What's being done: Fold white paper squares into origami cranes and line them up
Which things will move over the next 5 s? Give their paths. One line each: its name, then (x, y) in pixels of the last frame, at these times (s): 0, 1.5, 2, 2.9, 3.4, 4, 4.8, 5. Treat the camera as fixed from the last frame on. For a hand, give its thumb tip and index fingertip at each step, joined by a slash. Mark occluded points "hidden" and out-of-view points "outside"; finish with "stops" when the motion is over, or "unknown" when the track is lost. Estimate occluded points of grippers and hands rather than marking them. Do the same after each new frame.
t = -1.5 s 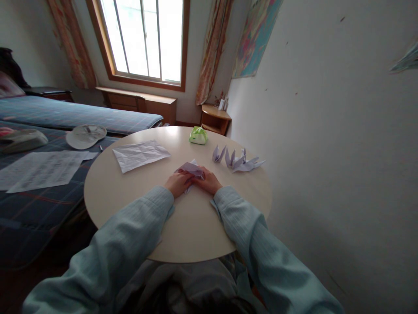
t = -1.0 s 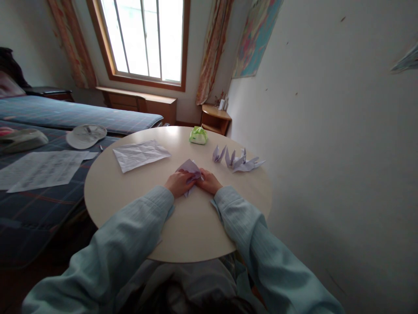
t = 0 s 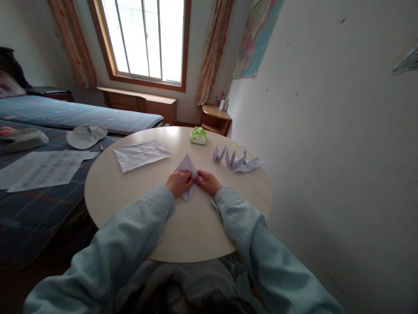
left hand: (192, 179)/(190, 181) (188, 172)/(190, 168) (186, 176)/(186, 166) (185, 177)/(185, 170) (185, 176)/(185, 170) (184, 178)/(189, 173) (187, 179)/(190, 177) (187, 179)/(190, 179)
right hand: (193, 180)/(192, 177) (196, 174)/(199, 180) stops

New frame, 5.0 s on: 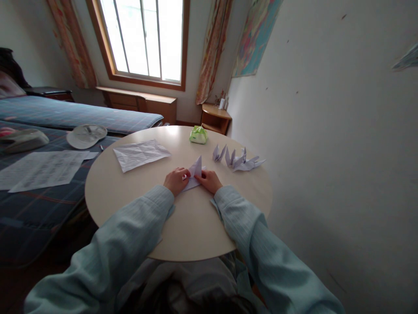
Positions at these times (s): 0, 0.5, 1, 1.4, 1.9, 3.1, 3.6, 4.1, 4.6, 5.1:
partly folded white origami paper: (194, 174) (194, 175) (194, 175) (194, 174) (191, 178) (196, 184) (198, 175) stops
left hand: (187, 178)/(190, 178) (188, 179)/(191, 177) (189, 177)/(191, 176) (191, 177)/(192, 176) (181, 172)/(187, 167) (192, 178)/(190, 181) (191, 175)/(191, 170) (195, 180)/(195, 164) (195, 186)/(195, 164) (196, 183)/(200, 174)
right hand: (195, 176)/(197, 179) (195, 176)/(197, 179) (194, 177)/(197, 179) (196, 176)/(197, 178) (198, 175)/(196, 176) (192, 180)/(193, 179) (199, 169)/(199, 169) (201, 167)/(202, 167) stops

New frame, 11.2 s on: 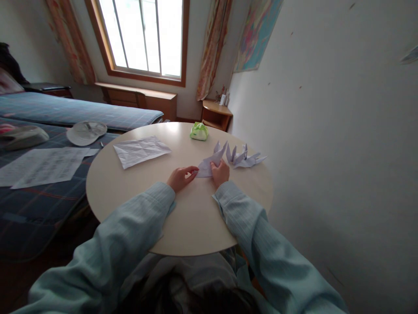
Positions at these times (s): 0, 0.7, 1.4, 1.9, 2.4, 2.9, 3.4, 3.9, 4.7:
left hand: (196, 174)/(199, 171) (184, 162)/(187, 155) (191, 174)/(199, 172) (191, 180)/(202, 177) (194, 178)/(203, 178) (195, 177)/(201, 173) (195, 176)/(200, 175) stops
right hand: (212, 162)/(215, 160) (206, 161)/(207, 162) (212, 161)/(214, 161) (211, 163)/(210, 162) (211, 164)/(210, 164) stops

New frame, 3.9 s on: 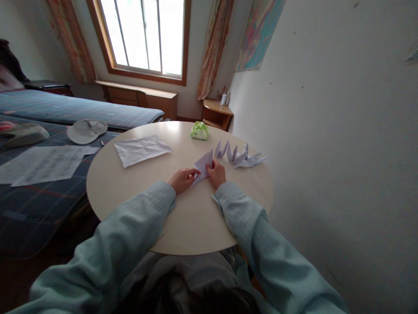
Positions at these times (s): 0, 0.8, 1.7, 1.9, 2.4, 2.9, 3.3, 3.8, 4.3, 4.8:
partly folded white origami paper: (203, 166) (203, 166) (203, 167) (203, 167) (203, 167) (202, 167) (196, 171) (198, 172) (197, 169) (197, 167)
left hand: (193, 177)/(201, 175) (193, 177)/(201, 176) (193, 177)/(201, 175) (193, 177)/(201, 175) (193, 177)/(201, 176) (198, 175)/(200, 174) (193, 171)/(194, 167) (191, 174)/(194, 173) (184, 172)/(191, 172) (185, 171)/(190, 171)
right hand: (207, 166)/(207, 165) (207, 166)/(207, 165) (207, 166)/(207, 165) (207, 166)/(207, 165) (207, 166)/(207, 165) (206, 166)/(206, 167) (200, 169)/(199, 169) (199, 170)/(201, 170) (202, 169)/(201, 164) (204, 168)/(204, 167)

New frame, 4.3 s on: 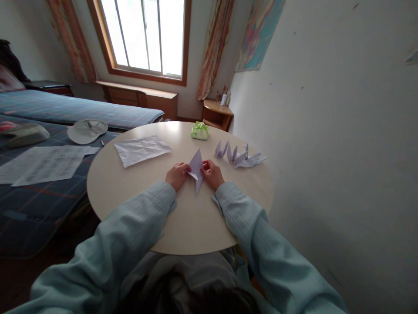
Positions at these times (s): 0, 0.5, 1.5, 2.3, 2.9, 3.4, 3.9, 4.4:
left hand: (184, 173)/(191, 172) (185, 171)/(190, 171) (183, 169)/(193, 167) (189, 170)/(192, 169) (185, 174)/(196, 174) (184, 176)/(196, 175) (197, 178)/(199, 176) (193, 173)/(196, 170)

